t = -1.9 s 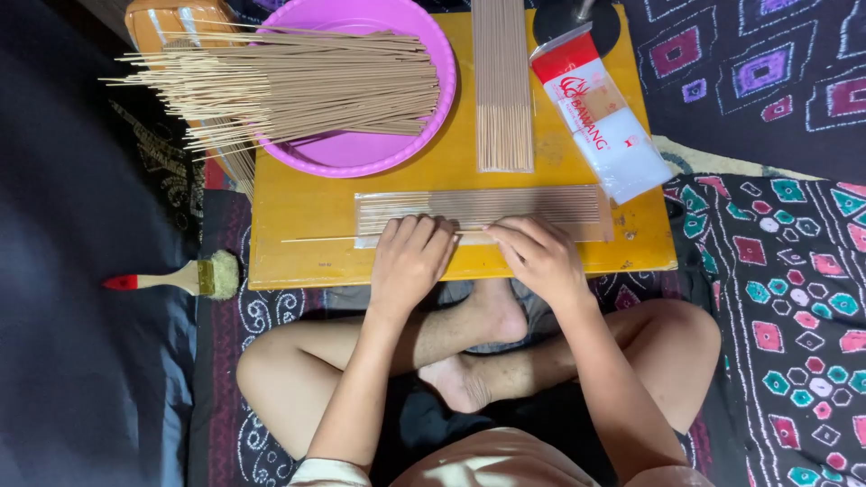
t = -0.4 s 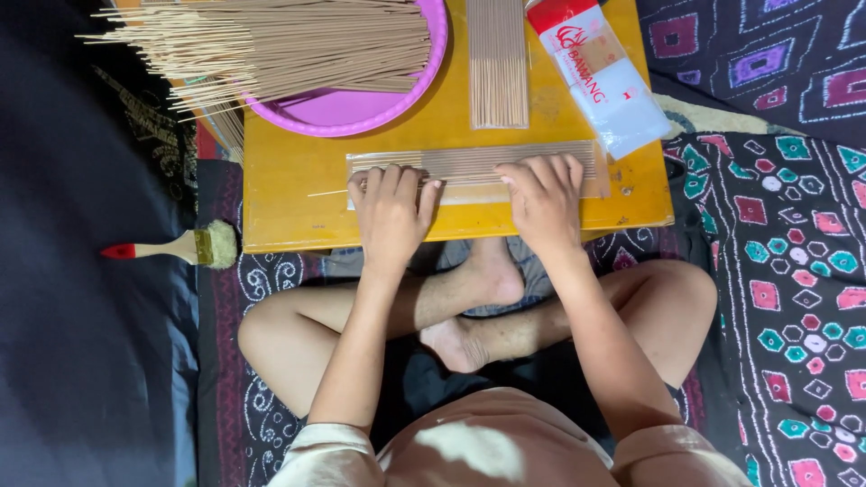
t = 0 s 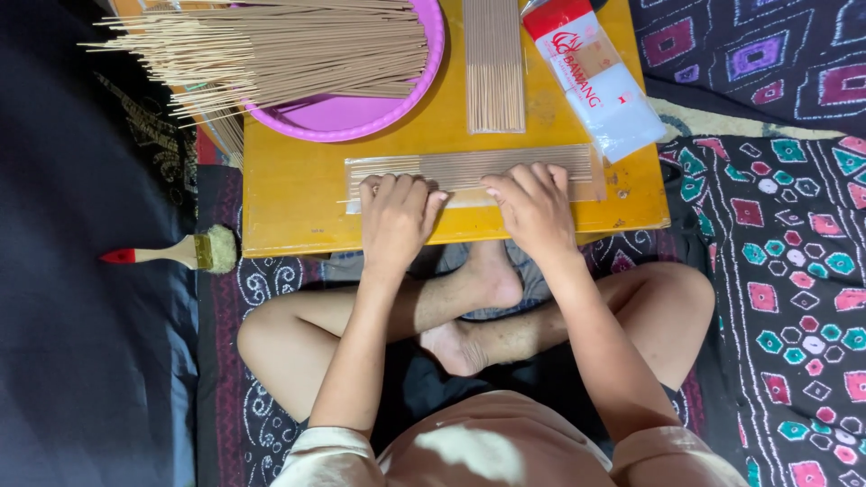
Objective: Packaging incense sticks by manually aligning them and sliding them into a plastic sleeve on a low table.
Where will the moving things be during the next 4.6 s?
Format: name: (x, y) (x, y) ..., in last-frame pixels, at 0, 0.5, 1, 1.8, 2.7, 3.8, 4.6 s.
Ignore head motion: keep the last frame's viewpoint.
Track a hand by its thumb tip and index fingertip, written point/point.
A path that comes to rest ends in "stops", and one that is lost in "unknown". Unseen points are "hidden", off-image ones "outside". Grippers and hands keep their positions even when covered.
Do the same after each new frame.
single incense stick: (463, 189) (495, 185) (514, 187) (482, 189) (411, 195) (410, 194) (395, 197)

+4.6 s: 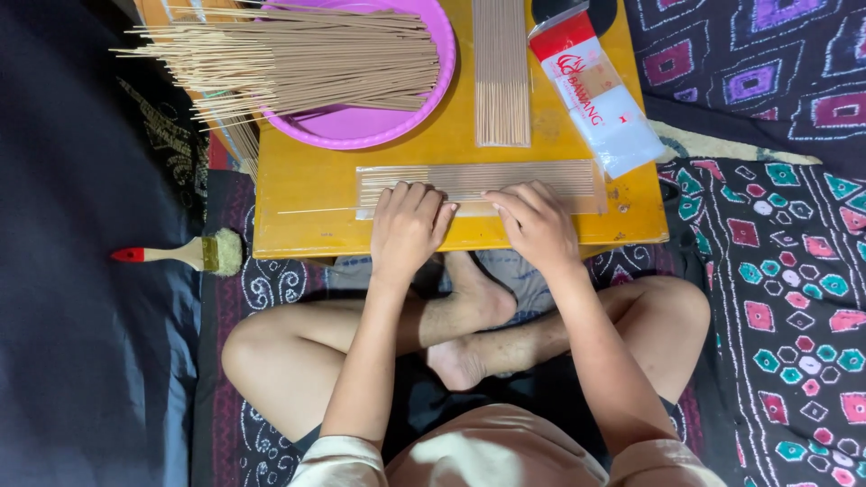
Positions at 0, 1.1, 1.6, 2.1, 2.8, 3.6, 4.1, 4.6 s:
single incense stick: (405, 204) (411, 198) (450, 193) (496, 183) (466, 189) (456, 191) (454, 195) (508, 196)
left hand: (454, 203)/(437, 203) (450, 197)/(432, 195) (446, 197)/(440, 192) (415, 187)/(413, 189) (426, 191)/(420, 186) (433, 192)/(427, 189) (439, 197)/(431, 195) (435, 195)/(426, 203)
right hand: (502, 202)/(485, 197) (500, 199)/(496, 192) (509, 191)/(503, 191) (505, 185)/(503, 182) (501, 188)/(500, 182) (498, 189)/(494, 187) (498, 194)/(493, 192) (491, 198)/(493, 195)

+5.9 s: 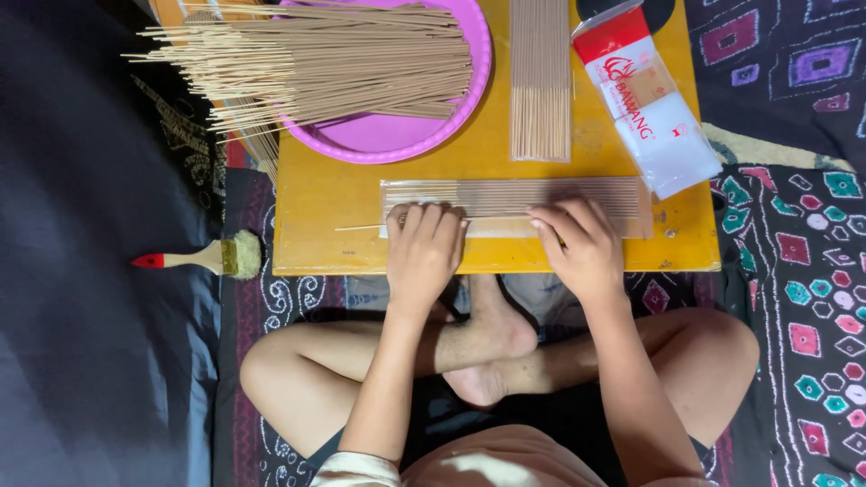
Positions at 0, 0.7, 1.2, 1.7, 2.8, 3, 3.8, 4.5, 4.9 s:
single incense stick: (461, 219) (414, 225) (360, 221) (318, 222) (252, 237) (262, 233) (291, 239) (354, 208) (368, 219)
left hand: (463, 218)/(453, 221) (460, 222)/(451, 220) (462, 227)/(457, 224) (377, 210)/(369, 212) (370, 218)/(375, 218) (370, 219)/(375, 220) (331, 234)/(329, 224) (374, 214)/(372, 206) (356, 220)/(352, 220)
right hand: (538, 217)/(531, 215) (544, 220)/(528, 207) (483, 228)/(473, 216) (540, 216)/(532, 195) (550, 212)/(548, 198) (549, 212)/(546, 198) (548, 214)/(551, 187) (539, 220)/(541, 179) (537, 221)/(539, 181)

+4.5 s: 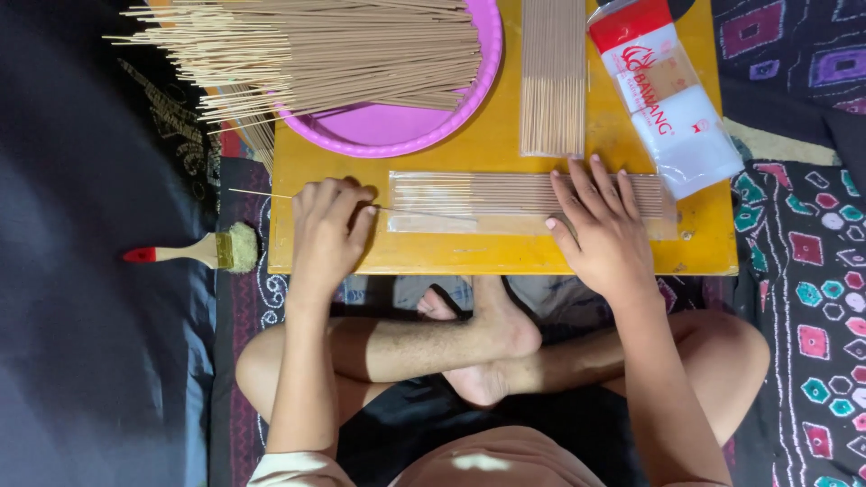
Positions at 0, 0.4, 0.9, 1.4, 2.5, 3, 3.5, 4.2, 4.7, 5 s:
single incense stick: (353, 204) (368, 216) (393, 219) (431, 219) (454, 224) (465, 219) (509, 217) (521, 220) hidden hidden
left hand: (374, 211)/(372, 203) (355, 216)/(351, 216) (339, 223)/(336, 224) (372, 227)/(367, 220) (361, 226)/(363, 230) (366, 224)/(361, 225) (389, 222)/(383, 222) (401, 245)/(394, 224) (452, 209)/(454, 196) (513, 198)/(509, 179)
right hand: (547, 220)/(551, 176) (546, 220)/(549, 178) (546, 222)/(547, 179) (545, 224)/(547, 176) (545, 229)/(546, 180) (544, 229)/(550, 178) (544, 229)/(550, 175) (544, 229)/(551, 176) (547, 224)/(558, 175) (603, 198)/(591, 175)

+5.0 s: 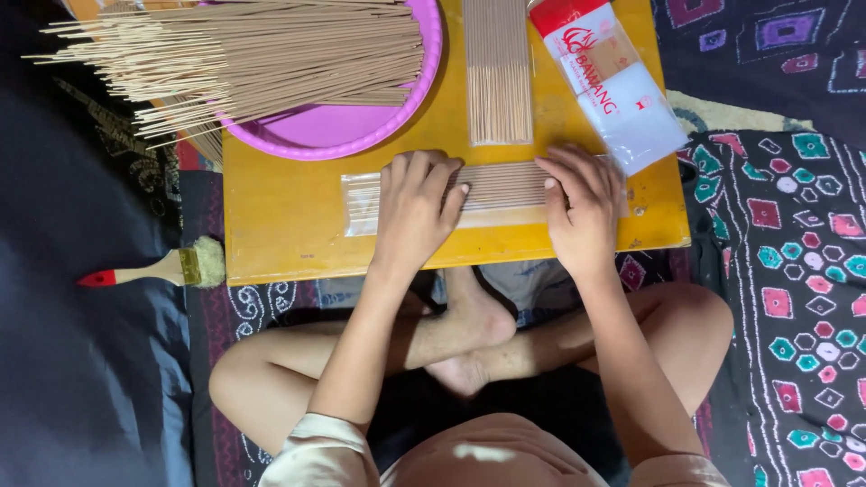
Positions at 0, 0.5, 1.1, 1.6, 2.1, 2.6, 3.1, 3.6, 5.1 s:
left hand: (463, 187)/(458, 168) (477, 208)/(470, 176) (476, 208)/(474, 177) (473, 206)/(473, 179) (493, 195)/(497, 171) (507, 197)/(513, 170) (507, 199)/(516, 176) (515, 228)/(529, 213) (469, 199)/(466, 167)
right hand: (552, 180)/(538, 158) (540, 195)/(534, 161) (541, 206)/(552, 159) (551, 208)/(526, 192) (535, 233)/(530, 188) (552, 230)/(540, 211) (568, 199)/(555, 182) (566, 201)/(557, 162) (565, 203)/(556, 163)

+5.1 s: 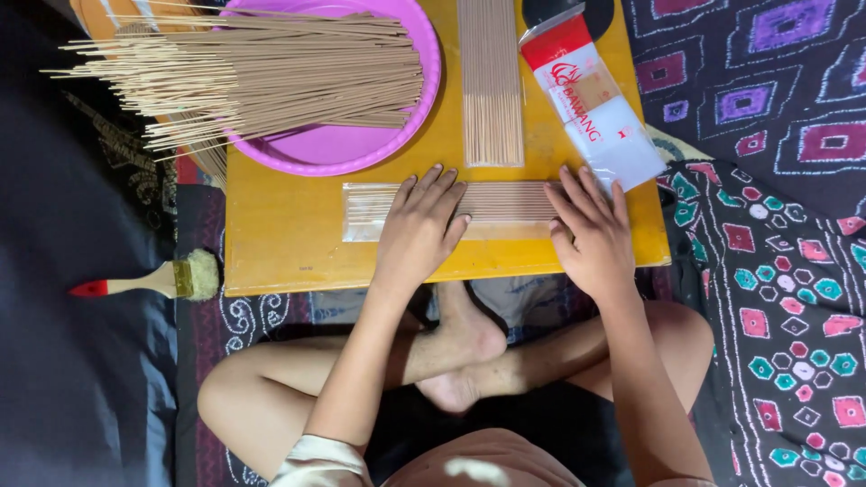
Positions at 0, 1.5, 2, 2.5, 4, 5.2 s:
left hand: (466, 216)/(464, 186) (451, 219)/(469, 183) (451, 221)/(470, 185) (519, 216)/(526, 189) (454, 224)/(451, 188) (466, 221)/(474, 184)
right hand: (556, 222)/(548, 185) (535, 220)/(525, 190) (533, 219)/(538, 175) (539, 219)/(536, 174) (521, 212)/(503, 195) (532, 220)/(535, 175)

